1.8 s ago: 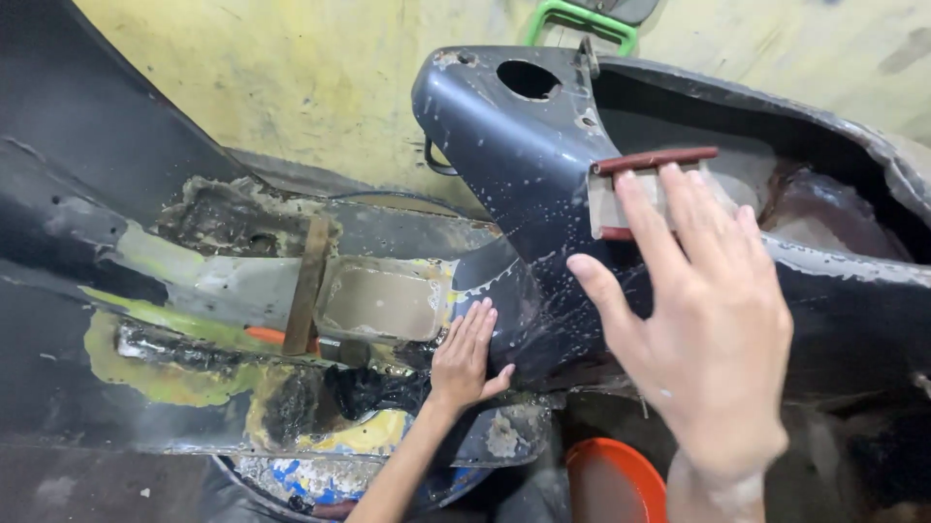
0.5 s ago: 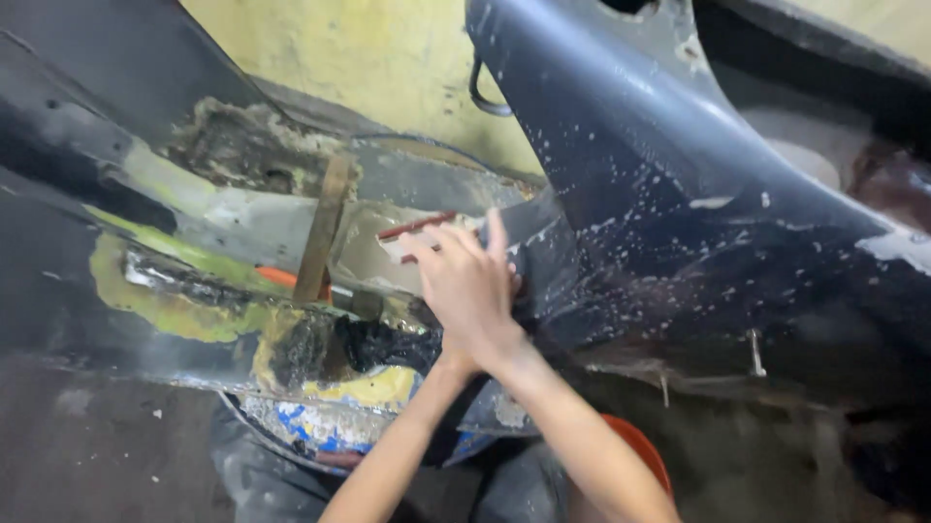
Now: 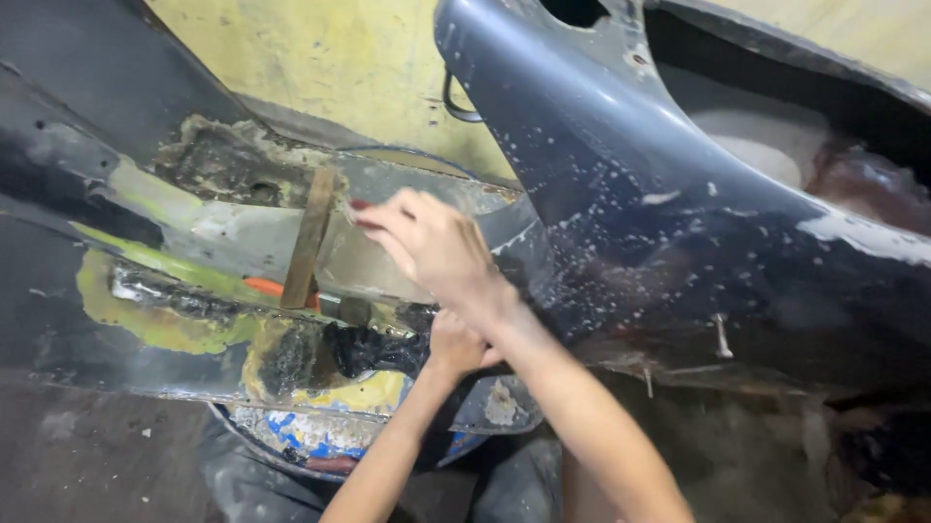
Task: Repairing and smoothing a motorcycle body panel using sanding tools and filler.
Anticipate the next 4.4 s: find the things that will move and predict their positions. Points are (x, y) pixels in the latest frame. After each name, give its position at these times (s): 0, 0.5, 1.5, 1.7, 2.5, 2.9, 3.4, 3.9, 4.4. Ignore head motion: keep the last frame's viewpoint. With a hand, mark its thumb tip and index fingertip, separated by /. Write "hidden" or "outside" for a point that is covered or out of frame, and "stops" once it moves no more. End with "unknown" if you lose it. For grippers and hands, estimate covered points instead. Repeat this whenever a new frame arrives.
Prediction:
curled red-backed sandpaper sheet: (364, 214) outside (666, 110) (669, 280) (499, 332) (494, 337) (498, 335) (577, 338) (565, 349)
left hand: (516, 343)/(488, 309) (510, 326)/(495, 273) (500, 327)/(489, 275) (503, 327)/(490, 271) (466, 313)/(482, 293) stops
right hand: (375, 236)/(364, 224) (596, 23)/outside (637, 170)/(632, 152) (629, 282)/(623, 284) (510, 333)/(507, 330) (508, 336)/(501, 336) (517, 329)/(504, 325) (570, 341)/(553, 334) (582, 344)/(564, 343)

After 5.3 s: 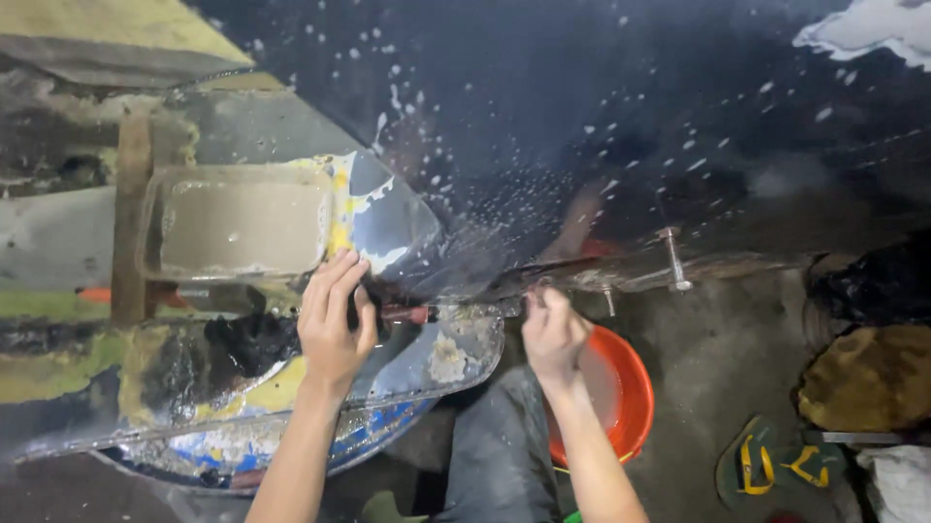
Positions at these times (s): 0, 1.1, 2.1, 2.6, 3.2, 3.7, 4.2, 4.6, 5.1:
curled red-backed sandpaper sheet: (535, 299) (530, 309) (502, 310) (501, 310) (481, 317) (227, 255) (443, 323) (482, 329) (505, 308)
left hand: (361, 285)/(367, 262) (367, 286)/(371, 264) (370, 287)/(370, 264) (371, 290)/(369, 264) (364, 285)/(364, 262) (355, 287)/(340, 258) (440, 367)/(427, 302) (459, 345)/(470, 328) (479, 299)/(466, 319)
right hand: (553, 292)/(553, 297) (559, 285)/(552, 293) (527, 294)/(526, 293) (526, 291)/(518, 297) (475, 306)/(482, 311) (262, 251)/(243, 249) (442, 345)/(427, 344) (484, 327)/(517, 311) (521, 293)/(531, 315)

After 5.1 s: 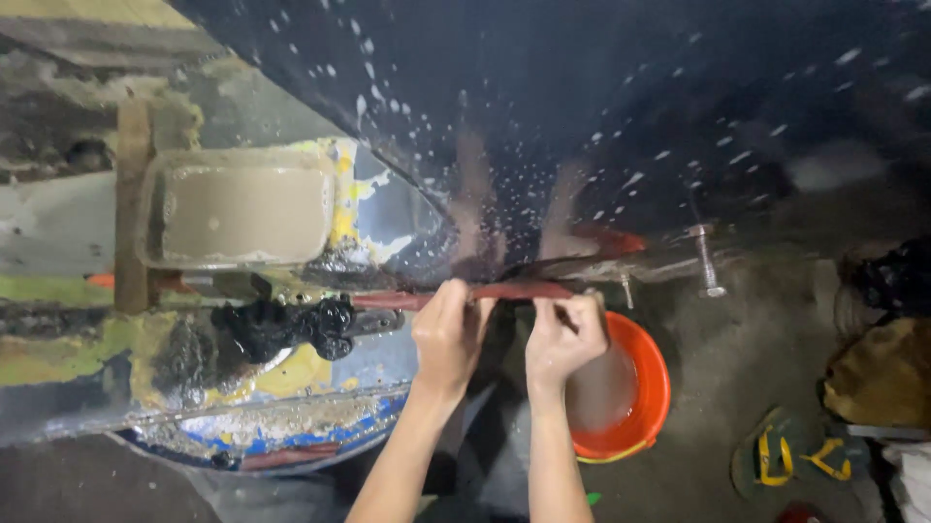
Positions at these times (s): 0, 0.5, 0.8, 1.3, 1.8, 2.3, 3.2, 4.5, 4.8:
curled red-backed sandpaper sheet: (516, 292) (513, 283) (508, 290) (498, 287) (556, 290) (574, 276) (559, 272) (597, 276) (602, 275)
left hand: (488, 283)/(474, 304) (485, 281)/(472, 306) (481, 288)/(468, 310) (490, 298)/(451, 303) (487, 320)/(461, 315) (399, 207)/(394, 158) (508, 275)/(435, 229) stops
right hand: (534, 275)/(544, 299) (523, 278)/(539, 299) (524, 275)/(553, 296) (502, 292)/(546, 290) (563, 271)/(536, 288) (560, 268)/(541, 292) (562, 265)/(542, 298) (610, 265)/(575, 290) (610, 268)/(578, 293)

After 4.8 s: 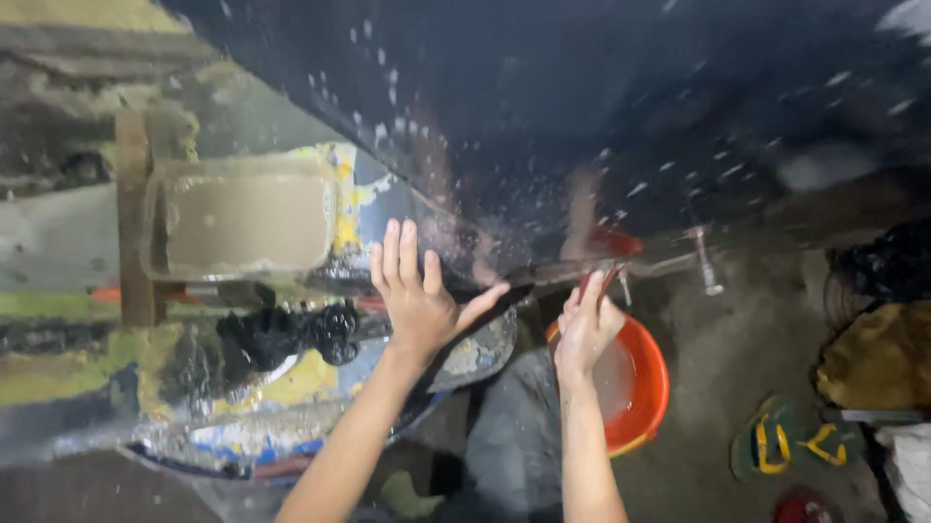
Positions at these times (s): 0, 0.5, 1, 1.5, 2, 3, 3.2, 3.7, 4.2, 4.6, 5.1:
curled red-backed sandpaper sheet: (596, 283) (592, 283) (577, 287) (549, 293) (560, 291) (578, 292) (582, 290) (587, 301) (573, 316) (611, 308) (588, 289)
right hand: (604, 276)/(574, 302) (605, 266)/(573, 289) (590, 273)/(559, 301) (565, 277)/(546, 304) (586, 274)/(561, 304) (590, 280)/(571, 309) (602, 275)/(581, 302) (576, 301)/(600, 300) (575, 321)/(584, 312) (626, 294)/(605, 291) (593, 282)/(571, 302)

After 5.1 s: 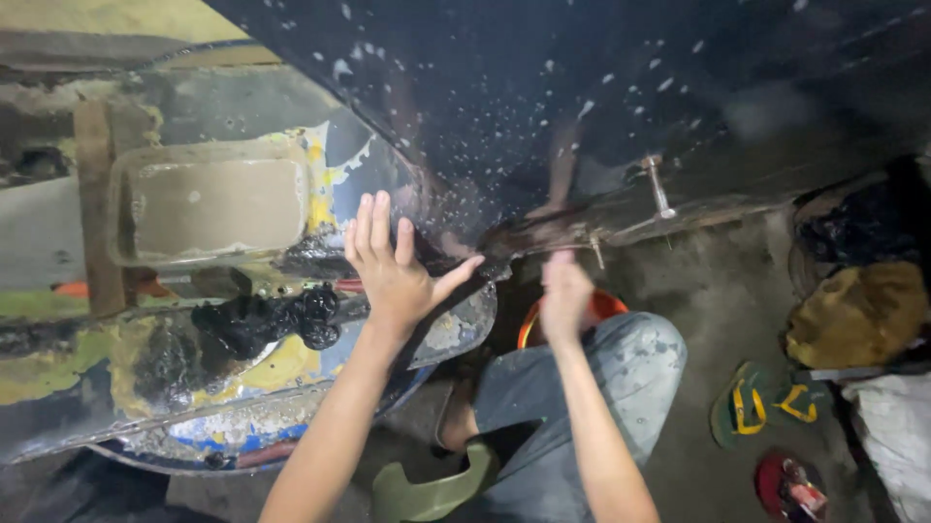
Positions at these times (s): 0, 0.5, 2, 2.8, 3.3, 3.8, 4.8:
curled red-backed sandpaper sheet: (560, 261) (551, 258) (584, 254) (546, 262) (559, 257) (591, 248) (248, 232)
left hand: (477, 258)/(407, 219) (477, 259)/(407, 218) (478, 260)/(409, 217) (477, 259)/(405, 218) (477, 261)/(408, 218) (478, 261)/(407, 220) (476, 278)/(464, 240)
right hand: (564, 253)/(544, 275) (566, 252)/(545, 273) (570, 253)/(549, 276) (566, 250)/(542, 278) (564, 252)/(544, 285) (582, 248)/(562, 278) (262, 234)/(254, 229)

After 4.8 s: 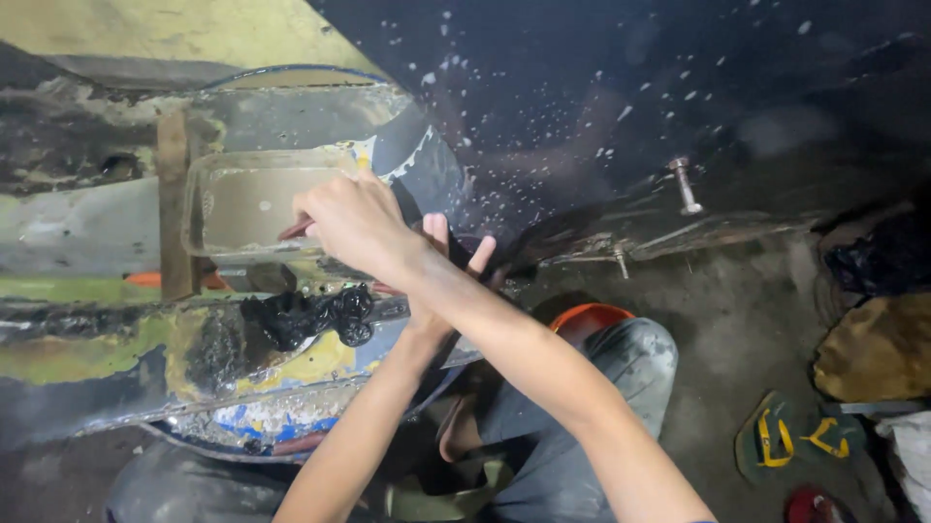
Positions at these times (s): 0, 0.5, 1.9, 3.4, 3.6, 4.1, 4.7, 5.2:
curled red-backed sandpaper sheet: (297, 230) (541, 267) (559, 266) (390, 323) (394, 324) (395, 326) (402, 321) (447, 304)
wooden-handled wire brush: (175, 203) (175, 203) (175, 203) (178, 204) (160, 203) (195, 204) stops
orange-handled paintbrush: (211, 280) (211, 280) (211, 280) (211, 280) (219, 283) (176, 368) (249, 244) (400, 301)
left hand: (499, 279)/(488, 242) (503, 283)/(522, 260) (511, 281)/(544, 256) (240, 289)/(153, 265) (216, 303)/(164, 273) (140, 416)/(110, 386) (210, 271)/(209, 240) (382, 361)/(396, 322)
right hand: (309, 232)/(302, 228) (543, 269)/(520, 260) (583, 254)/(562, 271) (398, 330)/(388, 308) (403, 328)/(392, 308) (405, 333)/(396, 313) (414, 327)/(412, 305) (402, 371)/(427, 311)

